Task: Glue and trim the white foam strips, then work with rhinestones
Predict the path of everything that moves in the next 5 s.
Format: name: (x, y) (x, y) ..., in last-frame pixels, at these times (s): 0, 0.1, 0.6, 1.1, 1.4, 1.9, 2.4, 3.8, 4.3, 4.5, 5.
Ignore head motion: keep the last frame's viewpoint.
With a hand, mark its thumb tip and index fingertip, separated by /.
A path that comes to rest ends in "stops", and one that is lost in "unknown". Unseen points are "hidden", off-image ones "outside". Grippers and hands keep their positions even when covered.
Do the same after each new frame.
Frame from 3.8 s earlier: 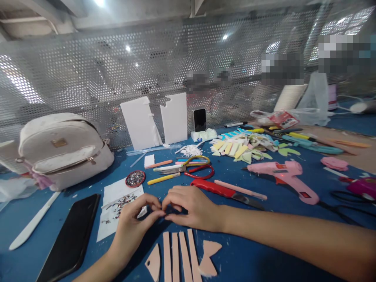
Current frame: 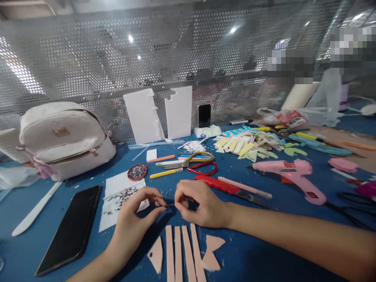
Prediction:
right hand: (178, 203)/(182, 207) (178, 203)/(182, 208) (178, 203)/(182, 206) (178, 202)/(181, 206) (177, 203)/(181, 207) (174, 208)/(176, 210) (171, 208)/(169, 206) (182, 167)/(186, 172) stops

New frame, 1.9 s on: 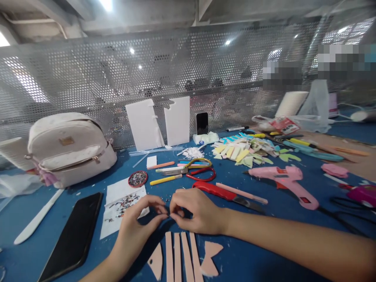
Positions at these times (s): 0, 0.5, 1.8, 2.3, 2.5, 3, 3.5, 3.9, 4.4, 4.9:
right hand: (173, 214)/(175, 216) (170, 214)/(168, 212) (180, 174)/(184, 178) (179, 175)/(183, 180) (179, 176)/(184, 181) (180, 175)/(184, 180) (178, 177)/(183, 182) (178, 177)/(183, 181) (176, 183)/(181, 187) (184, 173)/(186, 179)

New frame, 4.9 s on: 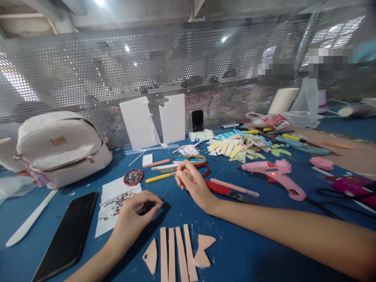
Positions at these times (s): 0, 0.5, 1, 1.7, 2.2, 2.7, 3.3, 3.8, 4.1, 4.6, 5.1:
left hand: (159, 202)/(163, 205) (158, 201)/(161, 204) (161, 204)/(163, 207) (157, 202)/(157, 192) (157, 203)/(157, 193) (159, 206)/(158, 192) (158, 206)/(158, 192) (156, 205)/(157, 191) stops
right hand: (178, 170)/(180, 175) (166, 203)/(159, 197) (161, 204)/(163, 204) (166, 197)/(167, 199) (165, 202)/(167, 204) (166, 200)/(169, 203) (169, 197)/(170, 200) stops

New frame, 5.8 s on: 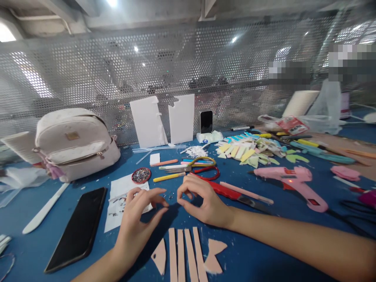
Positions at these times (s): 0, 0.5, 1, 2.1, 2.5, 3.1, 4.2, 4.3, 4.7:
left hand: (164, 205)/(166, 192) (164, 205)/(165, 192) (163, 204)/(166, 192) (163, 205)/(166, 193) (165, 208)/(168, 194) (168, 211)/(169, 197) (172, 212)/(172, 198) (172, 212)/(172, 198) (166, 206)/(168, 211)
right hand: (180, 197)/(181, 202) (180, 197)/(181, 202) (180, 198)/(181, 201) (177, 201)/(179, 204) (176, 205)/(178, 208) (173, 210)/(175, 211) (173, 212)/(173, 215) (174, 211)/(173, 215) (176, 206)/(175, 210)

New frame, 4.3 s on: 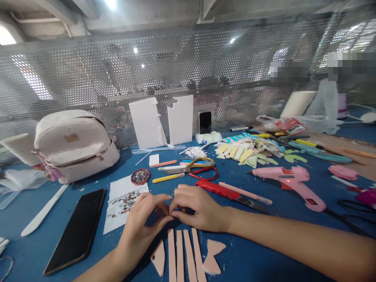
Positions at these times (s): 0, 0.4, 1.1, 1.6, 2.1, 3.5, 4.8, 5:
left hand: (171, 213)/(171, 199) (165, 207)/(167, 212) (170, 238)/(185, 249) (162, 202)/(167, 210) (165, 201)/(168, 209) (165, 203)/(169, 210) (162, 192)/(165, 199) (159, 189)/(163, 191)
right hand: (173, 212)/(172, 216) (175, 207)/(174, 210) (182, 182)/(183, 185) (184, 180)/(185, 185) (180, 189)/(182, 193) (176, 190)/(176, 191) (171, 191)/(175, 196) (175, 184)/(179, 190)

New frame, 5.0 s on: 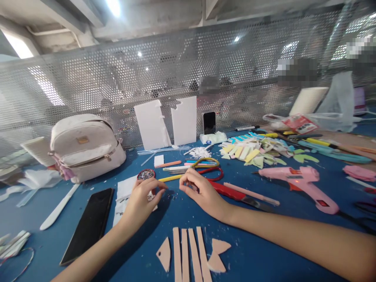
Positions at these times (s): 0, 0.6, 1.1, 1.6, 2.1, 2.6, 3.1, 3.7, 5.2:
thin metal needle: (175, 197) (175, 200) (175, 203) (174, 205) (175, 204) (175, 204) (174, 204) (175, 205) hidden
left hand: (164, 189)/(168, 191) (166, 195)/(166, 199) (167, 201)/(168, 199) (167, 202)/(167, 197) (167, 202)/(168, 197) (166, 201)/(168, 196) (166, 201)/(168, 197) (167, 202)/(172, 198) (171, 210)/(174, 207)
right hand: (179, 184)/(183, 190) (184, 180)/(185, 186) (182, 202)/(183, 204) (182, 205)/(183, 207) (182, 205)/(183, 206) (182, 205)/(183, 206) (183, 206)/(183, 207) (183, 205)/(183, 206) (184, 200)/(184, 199)

